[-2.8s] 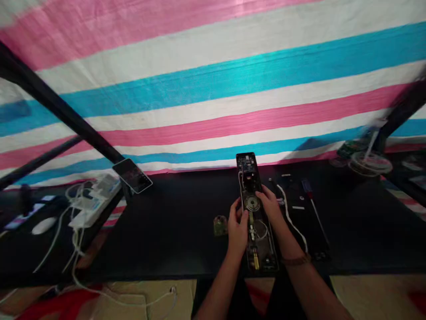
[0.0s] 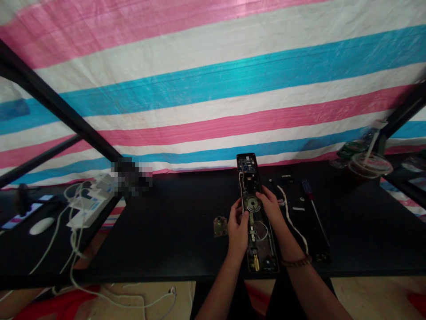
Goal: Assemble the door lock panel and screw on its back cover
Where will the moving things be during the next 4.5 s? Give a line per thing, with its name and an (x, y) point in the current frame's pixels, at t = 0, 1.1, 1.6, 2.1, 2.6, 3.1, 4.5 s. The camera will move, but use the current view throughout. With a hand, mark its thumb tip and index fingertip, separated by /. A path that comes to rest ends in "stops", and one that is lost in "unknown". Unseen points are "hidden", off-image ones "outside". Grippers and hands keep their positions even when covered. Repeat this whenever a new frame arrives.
right hand: (256, 192)/(253, 187) (255, 193)/(253, 187) (255, 192)/(253, 187) (256, 192)/(254, 187) (256, 192)/(253, 186) (255, 192)/(253, 187) (242, 171)/(237, 171)

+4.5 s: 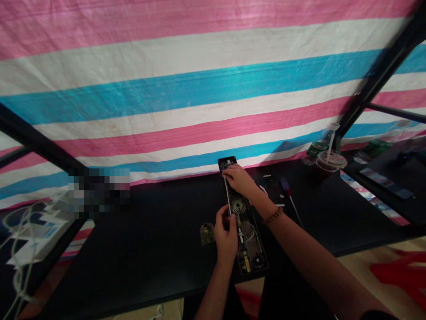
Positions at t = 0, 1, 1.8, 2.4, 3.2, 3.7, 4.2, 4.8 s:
right hand: (226, 175)/(221, 176) (224, 175)/(223, 177) (226, 176)/(222, 177) (231, 192)/(228, 193) stops

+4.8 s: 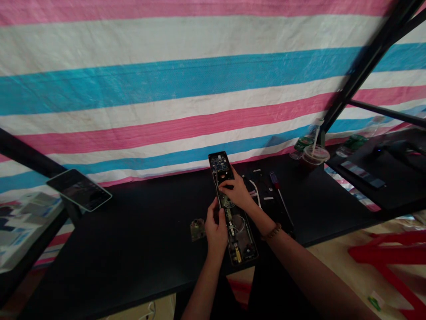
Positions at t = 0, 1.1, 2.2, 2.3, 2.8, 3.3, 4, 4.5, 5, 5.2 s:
small brass-coloured metal plate: (198, 229) (198, 229) (198, 229) (198, 229) (206, 216) (230, 203) stops
white connector cable: (258, 201) (258, 201) (258, 201) (258, 201) (258, 201) (258, 201) (258, 201) (258, 201) (264, 210) (263, 203)
left hand: (221, 209)/(217, 199) (200, 221)/(198, 212) (226, 206)/(224, 192) (209, 211)/(205, 197) (203, 212)/(202, 208) (230, 202)/(231, 196) (230, 207)/(225, 196) (235, 227)/(221, 208) (231, 226)/(219, 209) (231, 226)/(220, 209)
right hand: (221, 188)/(218, 188) (236, 195)/(235, 190) (246, 210)/(242, 209) (246, 210)/(242, 209) (246, 210)/(242, 209) (246, 210)/(242, 208) (246, 210)/(242, 209) (262, 178)/(259, 178) (241, 174)/(240, 175) (237, 165)/(236, 165)

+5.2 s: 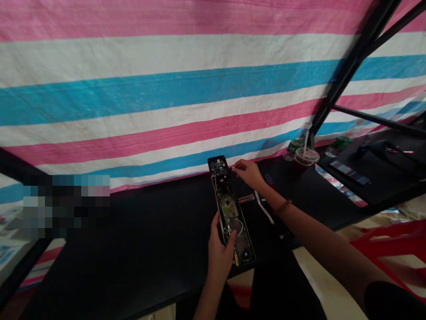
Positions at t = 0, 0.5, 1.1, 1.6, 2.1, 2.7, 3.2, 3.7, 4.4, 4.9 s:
white connector cable: (260, 204) (263, 215) (259, 209) (257, 204) (257, 209) (247, 208) (222, 214) (219, 218) stops
long black back cover: (272, 212) (272, 212) (272, 212) (272, 212) (272, 212) (272, 212) (269, 208) (266, 207) (262, 209) (255, 216)
left hand: (231, 229)/(219, 213) (234, 233)/(220, 214) (236, 237)/(220, 214) (237, 239)/(221, 215) (238, 239)/(220, 215) (264, 240)/(256, 224) (229, 235)/(232, 230) (226, 240)/(229, 235) (210, 220)/(209, 212) unknown
right hand: (234, 168)/(233, 169) (227, 176)/(224, 177) (226, 176)/(223, 179) (226, 174)/(225, 177) (226, 176)/(223, 177) (249, 208)/(244, 200) (285, 244)/(283, 230) (281, 240)/(283, 236) (294, 252)/(289, 227) unknown

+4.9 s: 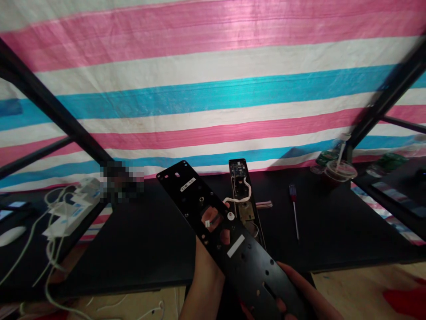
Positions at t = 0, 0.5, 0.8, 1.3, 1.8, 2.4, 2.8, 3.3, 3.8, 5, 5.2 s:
white connector cable: (239, 208) (238, 210) (242, 210) (232, 202) (243, 214) (254, 225) stops
long black back cover: (272, 221) (263, 226) (257, 229) (257, 234) (256, 205) (247, 213) stops

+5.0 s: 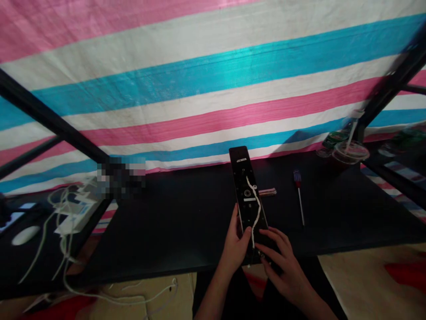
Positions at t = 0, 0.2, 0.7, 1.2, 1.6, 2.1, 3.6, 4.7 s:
screwdriver with blue and red handle: (300, 193) (300, 193) (300, 193) (300, 193) (300, 193) (300, 193) (326, 221) (307, 193)
tiny screw: hidden hidden hidden hidden hidden hidden (250, 235) (246, 198)
left hand: (251, 225)/(237, 203) (250, 226)/(237, 204) (251, 227)/(237, 204) (251, 228)/(237, 204) (210, 216)/(211, 209) (196, 207)/(197, 204) (247, 235)/(246, 235) (252, 220)/(242, 202)
right hand: (265, 256)/(255, 245) (263, 255)/(255, 250) (259, 255)/(256, 250) (261, 256)/(255, 253) (260, 255)/(255, 253) (297, 189)/(304, 193) (309, 223)/(306, 222) (307, 190)/(302, 192)

